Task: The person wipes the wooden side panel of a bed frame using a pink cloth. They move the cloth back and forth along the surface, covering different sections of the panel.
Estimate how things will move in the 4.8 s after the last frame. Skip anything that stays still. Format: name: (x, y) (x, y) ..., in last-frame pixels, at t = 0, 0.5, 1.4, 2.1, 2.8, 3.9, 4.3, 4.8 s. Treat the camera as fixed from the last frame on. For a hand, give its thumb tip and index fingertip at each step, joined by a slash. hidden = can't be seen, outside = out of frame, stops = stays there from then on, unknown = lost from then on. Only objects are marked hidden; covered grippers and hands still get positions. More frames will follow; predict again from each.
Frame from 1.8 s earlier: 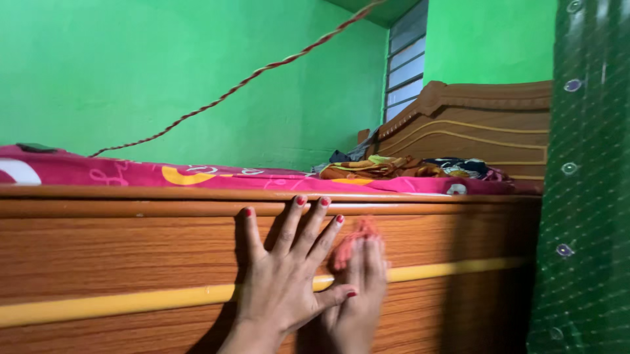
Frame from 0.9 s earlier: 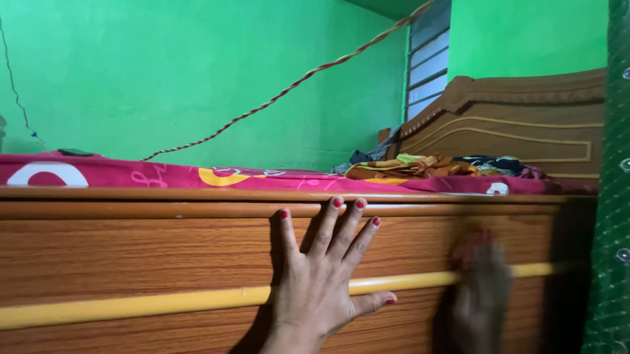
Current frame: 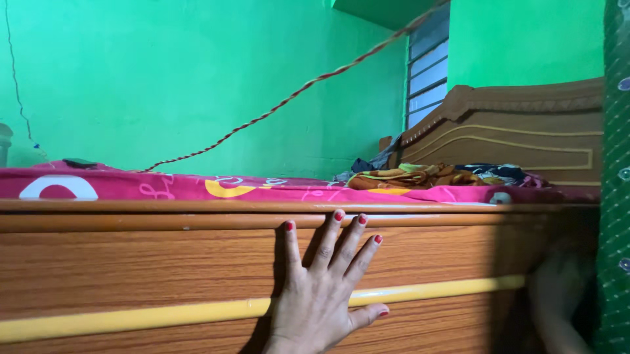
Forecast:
pink cloth: (565, 248) (491, 239) (517, 252) (471, 258) (443, 274) (501, 258) (515, 223) (516, 254)
left hand: (386, 313)/(376, 236) (387, 312)/(378, 238) (367, 307)/(357, 231) (370, 325)/(359, 235) (356, 320)/(346, 247) (415, 329)/(401, 259) (416, 339)/(400, 264) (411, 335)/(396, 258)
right hand: (556, 252)/(573, 229) (475, 260)/(480, 236) (499, 257)/(522, 242) (457, 289)/(466, 264) (434, 301)/(440, 271) (483, 274)/(505, 253) (486, 232)/(521, 211) (493, 265)/(516, 245)

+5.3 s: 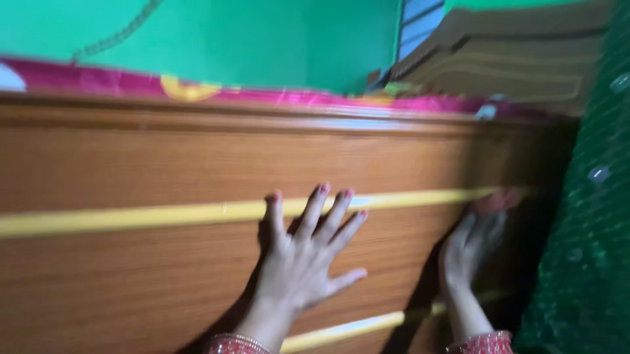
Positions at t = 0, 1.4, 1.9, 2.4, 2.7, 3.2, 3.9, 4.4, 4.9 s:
pink cloth: (495, 204) (406, 255) (423, 210) (499, 187) (464, 181) (401, 182) (293, 183) (293, 196) (298, 243)
left hand: (363, 275)/(363, 211) (366, 277)/(359, 204) (366, 280)/(357, 205) (363, 277)/(355, 202) (361, 277)/(354, 204) (364, 286)/(355, 205) (260, 257)/(231, 188) (283, 266)/(262, 200) (310, 273)/(295, 204)
right hand: (471, 213)/(498, 205) (388, 282)/(412, 256) (397, 227)/(428, 206) (499, 193)/(512, 181) (449, 194)/(480, 172) (527, 171)/(520, 172) (273, 214)/(298, 178) (284, 234)/(297, 191) unknown

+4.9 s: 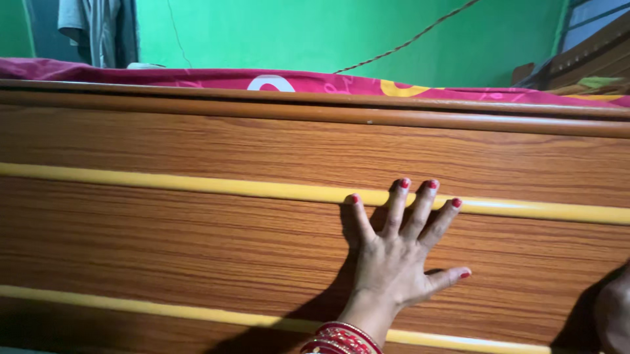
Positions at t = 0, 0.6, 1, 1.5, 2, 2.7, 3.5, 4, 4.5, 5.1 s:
pink cloth: (449, 242) (450, 294) (531, 270) (593, 311) (516, 321) (548, 292) (553, 223) (614, 234) outside outside
left hand: (466, 277)/(455, 201) (465, 330)/(456, 246) (466, 338)/(449, 249) (458, 336)/(445, 250) (461, 338)/(447, 251) (461, 338)/(447, 252) (464, 344)/(451, 255) (464, 327)/(452, 256) (535, 256)/(532, 179) (532, 259)/(531, 180)

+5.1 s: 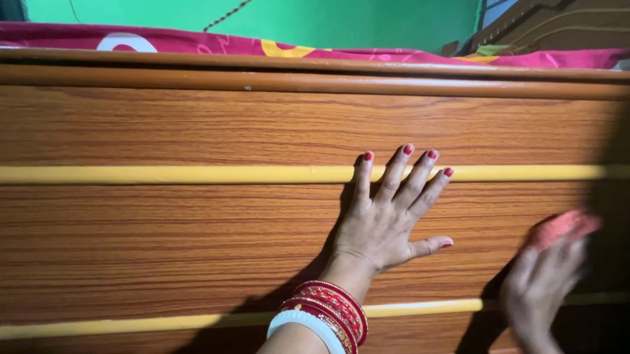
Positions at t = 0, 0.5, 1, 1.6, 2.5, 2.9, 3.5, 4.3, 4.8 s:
pink cloth: (562, 228) (545, 214) (520, 170) (581, 266) (417, 256) (466, 223) (427, 188) (209, 153) (404, 173)
left hand: (450, 246)/(448, 170) (452, 247)/(449, 170) (448, 251)/(447, 175) (451, 261)/(439, 179) (391, 289)/(386, 228) (396, 293)/(386, 224) (315, 260)/(297, 201) (291, 233)/(260, 153) (378, 239)/(365, 168)
right hand: (527, 244)/(566, 218) (518, 231)/(555, 201) (508, 198)/(526, 163) (552, 267)/(571, 262) (409, 292)/(428, 259) (449, 238)/(463, 218) (418, 218)/(427, 191) (227, 213)/(210, 162) (409, 216)/(413, 169)

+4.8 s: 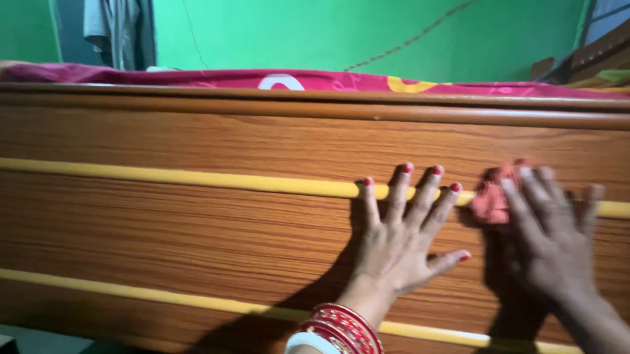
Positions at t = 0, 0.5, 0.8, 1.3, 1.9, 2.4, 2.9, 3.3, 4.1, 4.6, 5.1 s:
pink cloth: (499, 193) (608, 282) (479, 295) (495, 311) (518, 323) (504, 333) (407, 325) (446, 316) (409, 311) (364, 308) (551, 324)
left hand: (467, 257)/(456, 185) (458, 274)/(444, 200) (435, 320)/(426, 248) (442, 331)/(429, 253) (439, 336)/(422, 253) (438, 330)/(423, 253) (440, 331)/(425, 254) (444, 339)/(428, 254) (428, 331)/(417, 253) (385, 328)/(375, 263) outside/(465, 275)
right hand: (503, 238)/(511, 189) (569, 296)/(621, 281) (455, 315)/(500, 295) (484, 335)/(497, 322) (491, 343)/(500, 331) (486, 347)/(491, 323) outside/(413, 332) (445, 351)/(460, 324) (399, 350)/(402, 325) (362, 325)/(358, 313) outside/(547, 320)

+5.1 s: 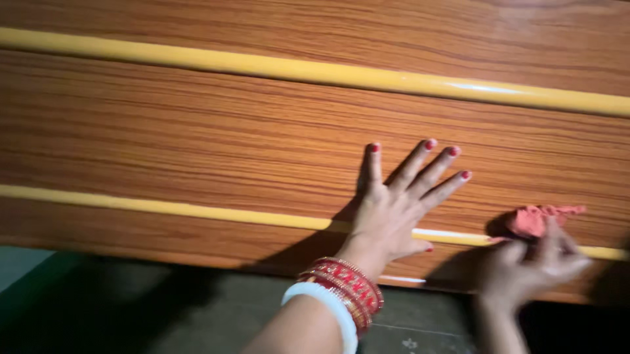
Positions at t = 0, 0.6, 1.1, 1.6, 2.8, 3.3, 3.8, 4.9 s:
pink cloth: (534, 222) (579, 228) outside (605, 215) (629, 260) (602, 270) (579, 231) (458, 231)
left hand: (431, 250)/(468, 174) (440, 255)/(469, 178) (447, 257)/(471, 179) (464, 234)/(490, 173) (462, 234)/(484, 175) (460, 234)/(482, 176) (468, 247)/(480, 177) (416, 264)/(420, 195)
right hand: (510, 249)/(533, 218) (555, 253)/(585, 228) (609, 247)/outside (580, 230)/outside (627, 251)/outside (583, 266)/(596, 261) (567, 234)/(578, 220) (456, 248)/(458, 229)

